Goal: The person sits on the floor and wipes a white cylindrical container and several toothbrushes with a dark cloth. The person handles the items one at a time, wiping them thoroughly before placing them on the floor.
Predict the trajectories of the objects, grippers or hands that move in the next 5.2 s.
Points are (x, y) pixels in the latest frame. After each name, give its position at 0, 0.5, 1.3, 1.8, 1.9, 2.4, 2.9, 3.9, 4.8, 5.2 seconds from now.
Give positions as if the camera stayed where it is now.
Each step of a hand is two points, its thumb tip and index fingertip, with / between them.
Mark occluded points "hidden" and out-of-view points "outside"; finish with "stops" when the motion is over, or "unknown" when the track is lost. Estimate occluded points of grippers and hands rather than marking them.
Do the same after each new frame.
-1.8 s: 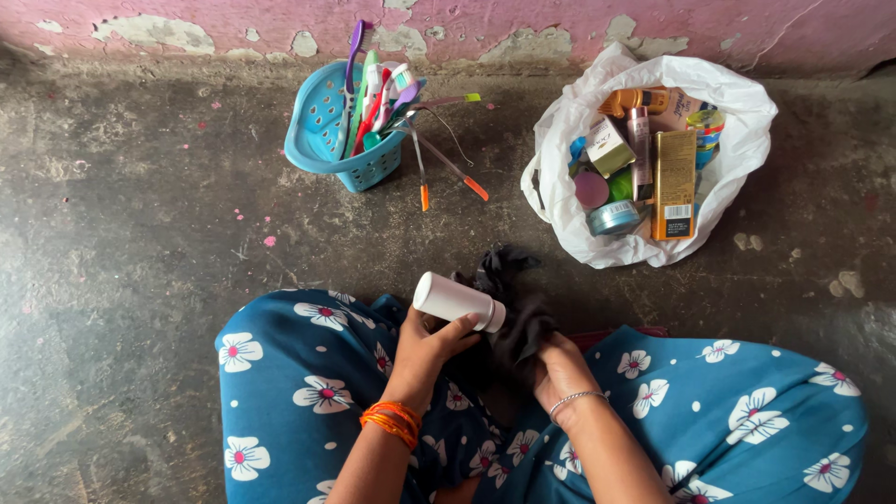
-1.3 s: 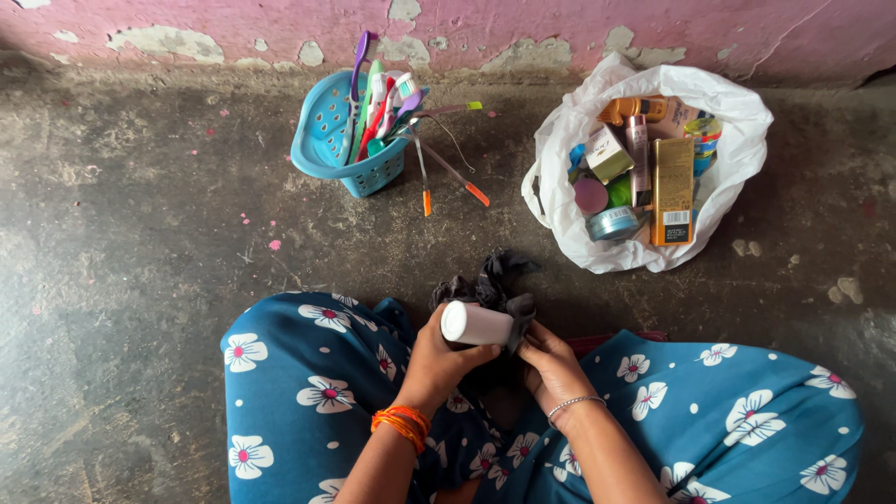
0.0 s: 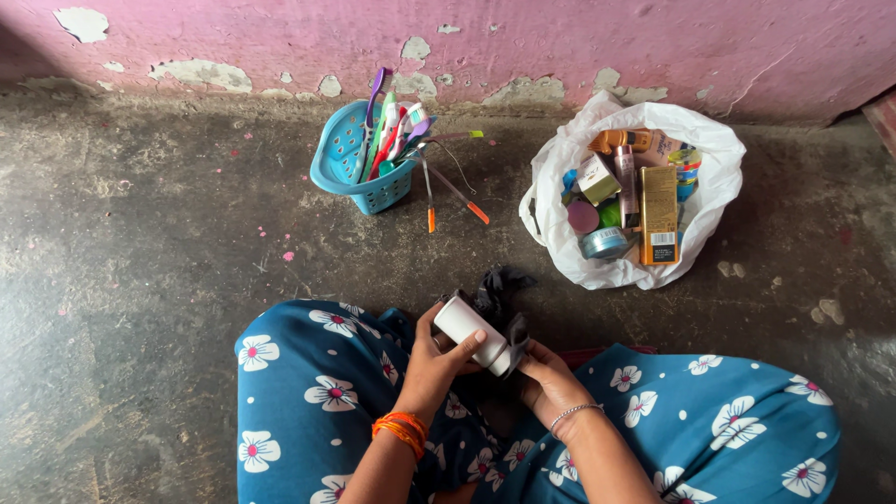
white cylindrical container: (475, 335) (470, 326) (473, 333) (502, 351) (507, 360) (473, 323) (497, 328) (516, 342) (501, 324) (497, 333)
dark cloth: (501, 315) (503, 317) (509, 316) (483, 314) (494, 311) (511, 326) (505, 337) (498, 309) (508, 324) (504, 305)
left hand: (480, 334)/(444, 306) (472, 323)/(445, 313) (465, 321)/(461, 306) (499, 349)/(491, 330) (504, 359)/(502, 340) (451, 323)/(463, 316) (486, 344)/(475, 326) (494, 344)/(502, 341) (478, 339)/(491, 337) (453, 323)/(479, 331)
right hand: (516, 351)/(511, 342) (505, 358)/(504, 335) (518, 345)/(511, 330) (524, 341)/(518, 333) (542, 331)/(532, 323) (543, 323)/(524, 324) (495, 356)/(501, 329) (531, 327)/(530, 319) (498, 354)/(531, 306) (523, 328)/(535, 309)

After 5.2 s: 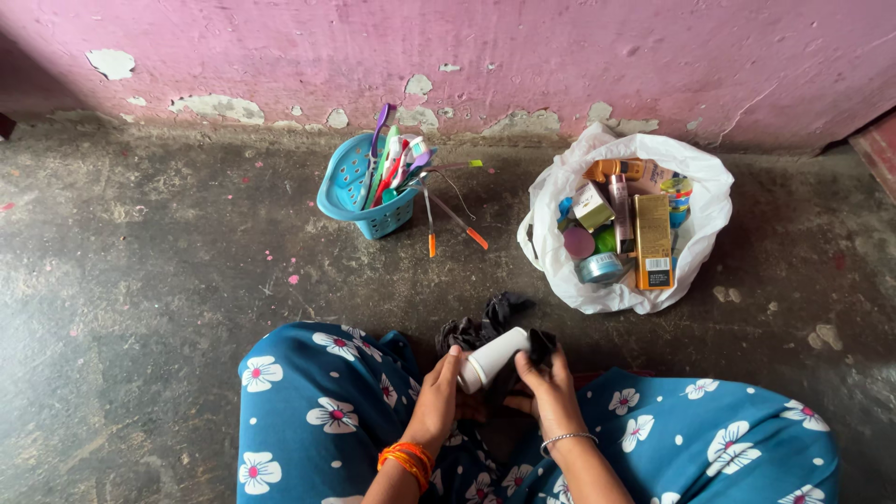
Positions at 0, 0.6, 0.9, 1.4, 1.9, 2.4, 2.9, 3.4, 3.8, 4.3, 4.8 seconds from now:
white cylindrical container: (494, 358) (492, 358) (497, 362) (408, 289) (350, 261) (355, 268) (349, 269) (375, 275) (553, 300) (598, 323) (577, 325)
dark cloth: (501, 330) (501, 329) (497, 329) (497, 344) (498, 350) (494, 350) (495, 349) (480, 342) (451, 335) (470, 346) (446, 343)
left hand: (451, 348)/(477, 356) (453, 349)/(480, 372) (463, 353)/(484, 376) (405, 296)/(381, 278) (360, 270)/(328, 223) (367, 276)/(341, 232) (359, 282)/(339, 242) (388, 287)/(370, 253) (548, 326)/(553, 280) (589, 349)/(588, 313) (558, 331)/(545, 285)
right hand: (519, 354)/(531, 335) (506, 360)/(514, 341) (536, 347)/(530, 344) (550, 344)/(545, 343) (545, 349)/(542, 341) (537, 348)/(535, 340) (539, 346)/(534, 341) (498, 352)/(512, 346) (496, 343)/(495, 332) (504, 329)/(508, 320) (500, 351)/(504, 334)

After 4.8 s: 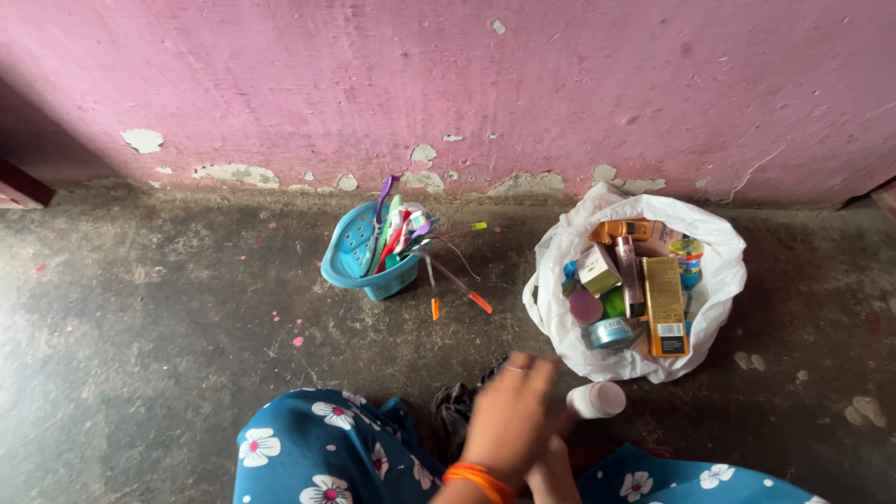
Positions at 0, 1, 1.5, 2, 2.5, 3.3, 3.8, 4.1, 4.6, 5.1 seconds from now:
dark cloth: (456, 410) (489, 414) (488, 416) (492, 419) (498, 407) (509, 418) stops
white toothbrush: hidden hidden (394, 234) (386, 228) (451, 413) (450, 401) (448, 407) (445, 404) (459, 393) (512, 399)
left hand: (571, 412)/(556, 362) (399, 306)/(393, 292) (403, 239)/(393, 221) (394, 229)/(379, 207) (420, 371)/(421, 374) (414, 367)/(421, 359) (416, 365)/(422, 356) (420, 369)/(425, 358) (466, 405)/(465, 398) (488, 436)/(488, 429)
right hand: (514, 421)/(518, 401) (519, 422)/(526, 408) (523, 423)/(518, 407) (508, 443)/(522, 411) (551, 430)/(549, 425) (549, 471)/(534, 440) (516, 458)/(513, 438) (505, 478)/(499, 462) (502, 467)/(497, 455) (514, 445)/(508, 435)

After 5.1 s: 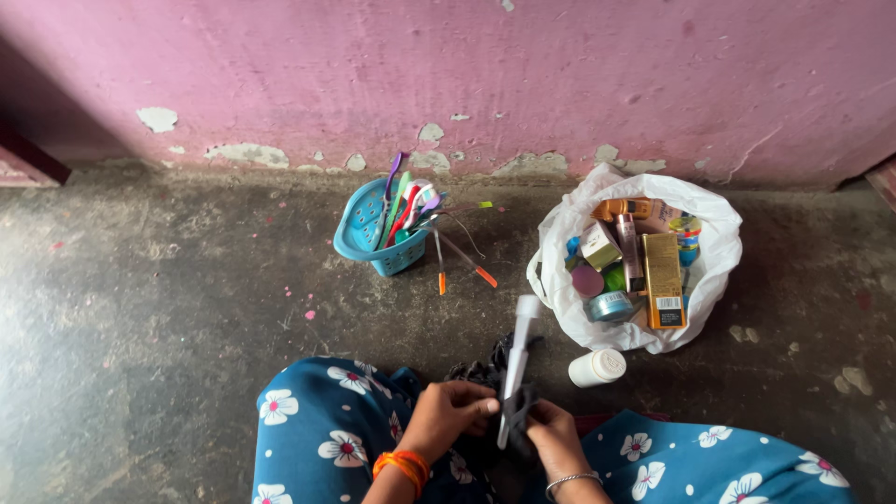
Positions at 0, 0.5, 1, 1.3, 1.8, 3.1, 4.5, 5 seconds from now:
white toothbrush: (515, 370) (527, 386) (527, 395) (514, 398) (512, 402) (517, 413) (503, 401) (502, 399)
left hand: (493, 404)/(491, 398) (487, 428)/(480, 420) (474, 428)/(473, 414) (475, 429)/(484, 404) (465, 434)/(484, 395) (467, 453)/(499, 403) (482, 419)/(472, 422) (475, 420)/(474, 416)
right hand: (516, 414)/(511, 406) (519, 412)/(521, 400) (545, 404)/(544, 396) (533, 411)/(530, 400) (542, 400)/(541, 397) (564, 394)/(538, 383) (561, 395)/(561, 384) (560, 394)/(555, 380)

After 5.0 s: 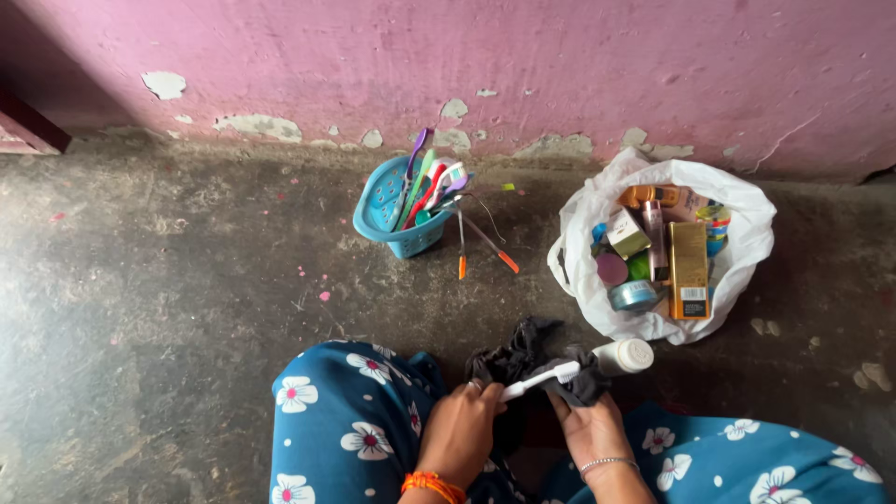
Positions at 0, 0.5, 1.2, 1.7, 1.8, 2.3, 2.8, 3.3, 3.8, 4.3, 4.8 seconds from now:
white toothbrush: (526, 385) (528, 392) (527, 390) (521, 382) (521, 381) (524, 388) (528, 392) (522, 391) (530, 385) (543, 377) (538, 374)
left hand: (499, 406)/(497, 401) (503, 411)/(500, 396) (499, 407)/(500, 403) (491, 406)/(492, 403) (487, 402)/(493, 395) (490, 403)/(496, 392) (502, 406)/(497, 397) (501, 410)/(496, 398) (508, 405)/(508, 389) (490, 401)/(508, 377) (506, 402)/(513, 379)
right hand: (581, 381)/(575, 367) (577, 385)/(561, 378) (573, 388)/(568, 381) (567, 389)/(566, 378) (577, 382)/(576, 372) (577, 388)/(574, 379) (587, 382)/(582, 372) (570, 375)/(566, 359) (573, 374)/(565, 364) (585, 376)/(577, 367) (563, 376)/(564, 366)

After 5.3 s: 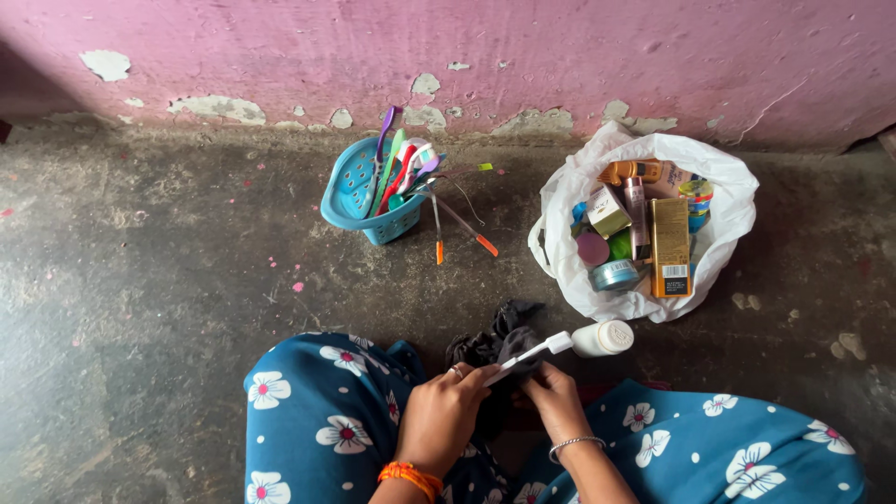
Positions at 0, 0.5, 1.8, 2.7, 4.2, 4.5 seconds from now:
white toothbrush: (518, 360) (530, 378) (482, 370) (427, 338) (444, 343) (448, 351)
left hand: (485, 391)/(496, 367) (497, 411)/(501, 381) (483, 381)/(473, 370) (432, 334)/(423, 314) (429, 336)/(433, 316) (438, 340)/(448, 323)
right hand: (519, 373)/(512, 371) (554, 366)/(551, 356) (488, 415)/(485, 399) (509, 388)/(500, 384) (509, 390)/(500, 392) (498, 404)/(489, 402)

